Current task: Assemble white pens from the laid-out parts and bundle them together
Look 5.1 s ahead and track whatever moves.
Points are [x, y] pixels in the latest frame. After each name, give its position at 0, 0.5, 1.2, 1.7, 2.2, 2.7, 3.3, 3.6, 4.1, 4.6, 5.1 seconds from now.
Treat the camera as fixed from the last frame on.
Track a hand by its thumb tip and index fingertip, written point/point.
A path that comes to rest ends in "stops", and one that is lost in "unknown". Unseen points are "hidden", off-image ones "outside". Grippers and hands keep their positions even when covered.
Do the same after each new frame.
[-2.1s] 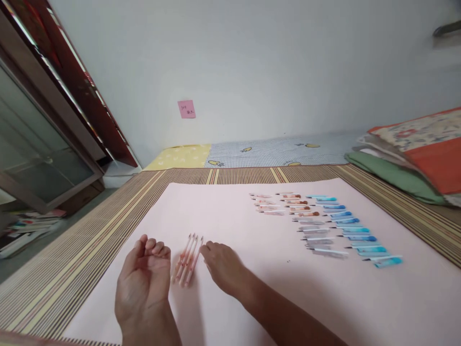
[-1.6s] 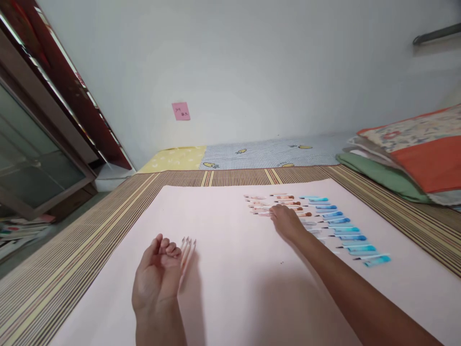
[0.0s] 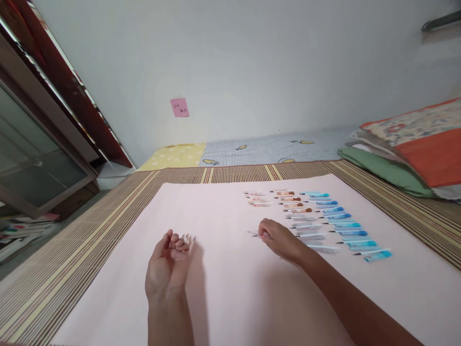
white pen barrel with pink print: hidden [271, 240] [276, 237] [282, 242] [288, 247] [294, 252] [306, 244] [307, 244] [302, 250] [303, 242] [309, 225]
white pen refill: [259, 236] [267, 242] [269, 241] [272, 242] [271, 243] [271, 236] [272, 220] [273, 224] [267, 230] [259, 226] [275, 232]
clear pen tip section: hidden [258, 233] [248, 237] [237, 230] [236, 229] [240, 228] [243, 230] [243, 234] [245, 238] [246, 236] [254, 240]
left hand: [172, 236]/[169, 233] [234, 232]/[230, 230] [245, 239]/[244, 238] [234, 237]/[234, 235] [232, 235]/[233, 235] [235, 236]/[234, 231] [239, 236]/[237, 232] [244, 235]/[240, 232] [255, 239]/[251, 233] [251, 236]/[248, 234] [259, 239]/[257, 240]
right hand: [269, 237]/[265, 239] [269, 241]/[268, 242] [271, 235]/[268, 230] [284, 241]/[280, 244] [287, 242]/[282, 246] [281, 230]/[281, 230] [290, 215]/[290, 222] [290, 218]/[289, 225] [281, 224]/[280, 229] [291, 209]/[285, 205] [321, 201]/[313, 204]

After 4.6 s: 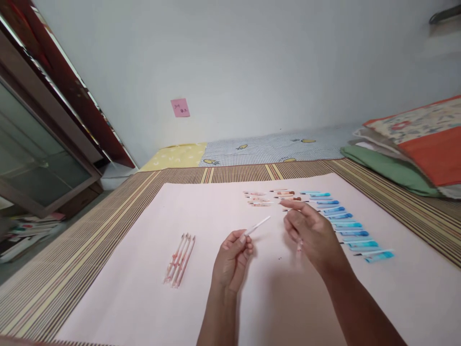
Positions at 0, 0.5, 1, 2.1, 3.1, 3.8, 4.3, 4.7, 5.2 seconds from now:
white pen barrel with pink print: [300, 243] [306, 226] [305, 228] [277, 219] [277, 222] [277, 222] [274, 224] stops
white pen refill: [256, 227] [271, 233] [273, 235] [255, 231] hidden hidden hidden hidden hidden
clear pen tip section: [243, 236] [251, 241] [252, 241] [246, 237] [252, 237] [254, 235] [252, 236] [251, 237] [250, 234]
left hand: [248, 236]/[245, 234] [256, 239]/[254, 241] [257, 241]/[254, 241] [248, 235]/[246, 240] [260, 234]/[253, 229] [255, 230]/[257, 236] [258, 233]/[256, 237] [261, 237]/[256, 232] [249, 229]/[254, 242]
right hand: [288, 209]/[283, 205] [318, 201]/[311, 204] [314, 203]/[308, 208] [267, 224]/[263, 221] [266, 221]/[268, 228] [266, 221]/[272, 229] [263, 222]/[270, 230] [266, 219]/[271, 229] [268, 221]/[261, 221]

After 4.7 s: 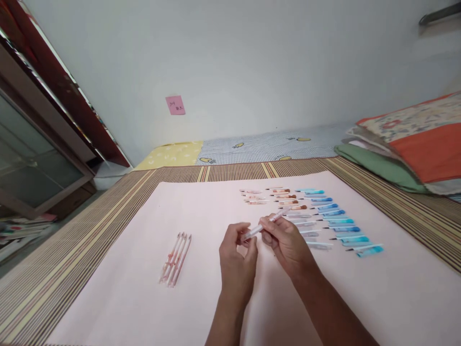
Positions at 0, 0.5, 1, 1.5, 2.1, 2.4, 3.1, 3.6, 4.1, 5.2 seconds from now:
white pen barrel with pink print: [268, 223] [267, 221] [270, 221] [268, 221] [269, 222] [257, 228] [217, 279] [200, 275] [183, 276] [180, 270]
clear pen tip section: [247, 235] [246, 232] [247, 231] [249, 231] [249, 232] [236, 235] [206, 251] [193, 261] [190, 249] [189, 245]
left hand: [256, 235]/[251, 230] [244, 227]/[249, 239] [253, 239]/[259, 235] [248, 230]/[249, 237] [250, 232]/[249, 237] [238, 234]/[235, 241] [125, 243]/[123, 244] [128, 244]/[125, 245] [137, 242]/[134, 241] [142, 241]/[139, 239]
right hand: [261, 217]/[267, 227] [263, 219]/[257, 219] [263, 215]/[265, 228] [258, 217]/[264, 231] [259, 218]/[268, 233] [263, 217]/[259, 222] [214, 272]/[217, 273] [200, 284]/[201, 280] [190, 266]/[189, 256] [191, 271]/[188, 262]

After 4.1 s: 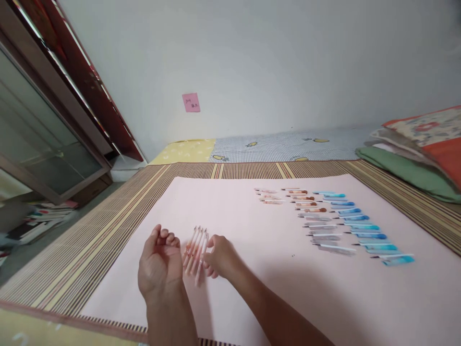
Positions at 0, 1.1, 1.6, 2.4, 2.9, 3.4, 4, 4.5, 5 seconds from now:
white pen barrel with pink print: [272, 202] [272, 202] [272, 202] [272, 202] [272, 201] [271, 201] [266, 227] [275, 239] [279, 240]
white pen refill: [271, 200] [271, 200] [271, 200] [271, 200] [269, 199] [268, 199] [262, 224] [272, 236] [275, 233]
left hand: [161, 230]/[158, 229] [164, 230]/[162, 228] [164, 229]/[162, 228] [160, 229]/[158, 230] [170, 228]/[167, 226] [177, 227]/[175, 225] [191, 224]/[190, 222] [244, 224]/[242, 227] [264, 231]/[257, 230]
right hand: [206, 258]/[204, 249] [207, 263]/[204, 254] [205, 254]/[202, 249] [186, 272]/[184, 255] [260, 199]/[253, 192] [275, 201]/[269, 201] [272, 227]/[269, 226] [276, 237]/[277, 239] [269, 233]/[266, 229]

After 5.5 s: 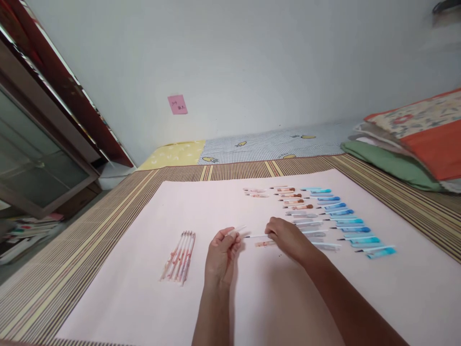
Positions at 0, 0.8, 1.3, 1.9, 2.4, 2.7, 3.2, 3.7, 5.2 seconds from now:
white pen barrel with pink print: [265, 244] [265, 244] [265, 244] [265, 244] [265, 244] [266, 243] [284, 213] [283, 214] [271, 222]
white pen refill: [259, 235] [272, 218] [270, 222] [256, 229] [243, 219] [242, 219] [249, 221] [254, 223] hidden
clear pen tip section: [237, 231] [239, 228] [242, 230] [238, 233] [235, 230] [234, 229] [237, 231] [240, 231] [245, 236]
left hand: [239, 230]/[233, 230] [234, 230]/[234, 232] [239, 231]/[238, 234] [248, 235]/[242, 230] [235, 231]/[236, 228] [232, 231]/[235, 228] [235, 230]/[236, 231] [239, 230]/[237, 233] [257, 234]/[252, 231]
right hand: [274, 232]/[270, 239] [287, 213]/[286, 216] [282, 215]/[281, 221] [268, 220]/[262, 226] [274, 224]/[268, 220] [278, 243]/[272, 246] [288, 214]/[286, 210] [290, 215]/[286, 212] [262, 222]/[261, 229]

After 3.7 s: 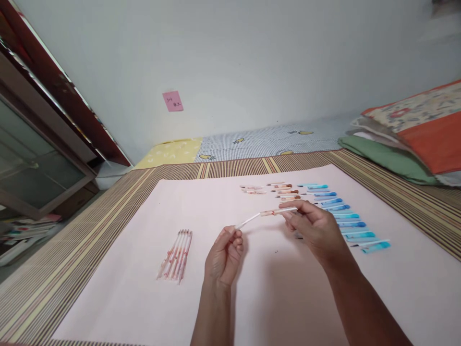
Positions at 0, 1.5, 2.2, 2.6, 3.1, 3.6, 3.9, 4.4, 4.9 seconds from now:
white pen barrel with pink print: [278, 211] [266, 219] [270, 217] [268, 219] [267, 220] [267, 219] [267, 220] [264, 215] [268, 216]
clear pen tip section: [236, 229] [240, 234] [249, 228] [243, 232] [244, 233] [244, 233] [248, 235] [248, 229] hidden
left hand: [234, 227]/[233, 231] [252, 232]/[247, 229] [248, 226]/[252, 237] [254, 231]/[249, 230] [251, 231]/[251, 236] [251, 230]/[250, 235] [257, 231]/[252, 230] [247, 227]/[245, 234] [255, 238]/[265, 236]
right hand: [285, 212]/[281, 209] [256, 220]/[256, 227] [257, 220]/[257, 220] [257, 218]/[256, 223] [259, 217]/[257, 221] [258, 217]/[259, 222] [260, 216]/[263, 225] [258, 219]/[253, 217] [260, 215]/[264, 224]

